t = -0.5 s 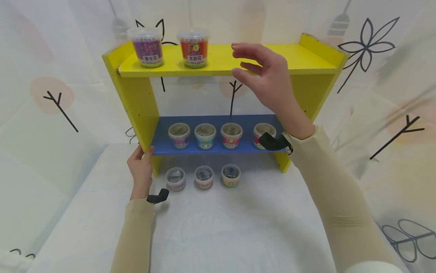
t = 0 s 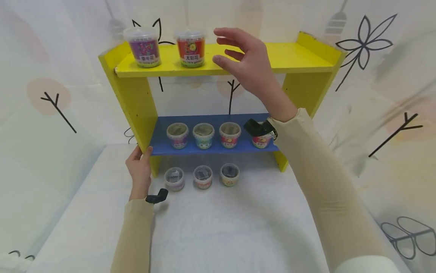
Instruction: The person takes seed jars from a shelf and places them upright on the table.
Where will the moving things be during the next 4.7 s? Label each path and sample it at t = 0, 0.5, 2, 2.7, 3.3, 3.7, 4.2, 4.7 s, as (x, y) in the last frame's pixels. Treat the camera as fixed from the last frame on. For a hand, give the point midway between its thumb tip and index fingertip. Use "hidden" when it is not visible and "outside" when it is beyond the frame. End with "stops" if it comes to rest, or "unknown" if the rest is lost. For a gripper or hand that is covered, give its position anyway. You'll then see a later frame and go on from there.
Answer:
seed jar with red label: (191, 49) (191, 49) (199, 46) (204, 47) (213, 50) (221, 59) (233, 70) (246, 93)
right hand: (221, 45) (214, 39) (213, 44) (216, 47) (225, 49) (233, 57) (247, 70) (260, 94)

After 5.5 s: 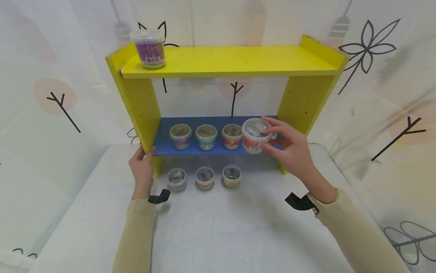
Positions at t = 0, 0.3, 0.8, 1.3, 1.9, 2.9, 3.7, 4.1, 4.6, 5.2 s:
seed jar with red label: (256, 135) (258, 149) (262, 161) (263, 166) (260, 172) (257, 175) stops
right hand: (269, 139) (272, 155) (276, 166) (275, 170) (271, 176) (268, 178) (270, 175) (267, 170) (261, 161) (245, 137)

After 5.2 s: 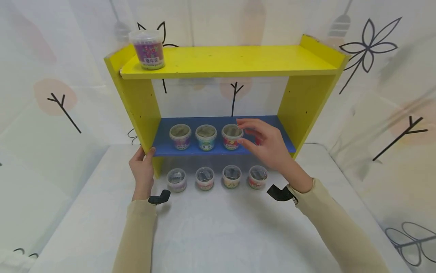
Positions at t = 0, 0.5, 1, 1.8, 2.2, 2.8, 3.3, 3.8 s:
seed jar with deep purple label: (149, 50) (149, 50) (149, 50) (149, 50) (147, 48) (154, 45) (168, 43) (188, 50)
right hand: (244, 137) (226, 110) (204, 70) (162, 44) (158, 46) (163, 43) (174, 35) (195, 43)

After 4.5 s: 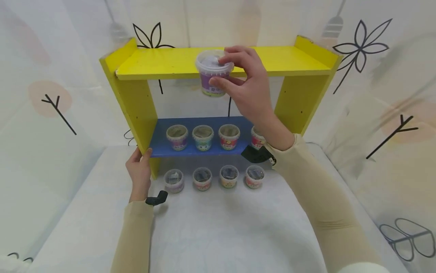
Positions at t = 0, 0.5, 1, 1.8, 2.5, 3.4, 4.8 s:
seed jar with deep purple label: (215, 74) (233, 95) (247, 114) (276, 133) (288, 157) (281, 175) (279, 177)
right hand: (223, 70) (242, 93) (255, 113) (286, 133) (297, 157) (291, 179) (303, 158)

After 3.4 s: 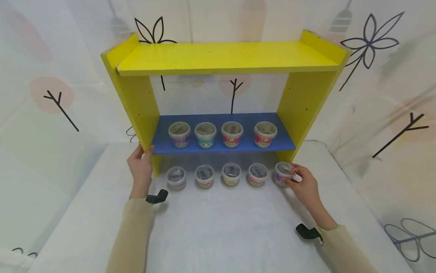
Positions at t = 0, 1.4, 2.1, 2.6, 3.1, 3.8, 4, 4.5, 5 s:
left hand: (154, 141) (153, 142) (154, 142) (153, 141) (154, 142) (151, 145) (147, 147) (151, 149) (168, 140)
right hand: (295, 178) (307, 157) (301, 137) stops

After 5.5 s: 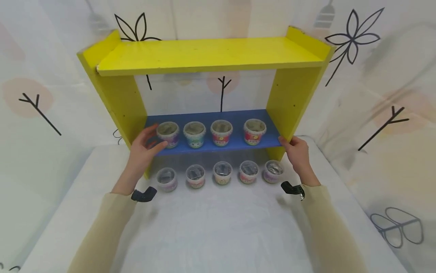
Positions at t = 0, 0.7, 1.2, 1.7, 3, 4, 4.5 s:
seed jar with pink-purple label: (168, 135) (169, 135) (166, 137) (165, 143) (217, 185) (249, 191) (258, 189)
left hand: (168, 134) (172, 129) (170, 132) (168, 139) (223, 184) (258, 188) (265, 186)

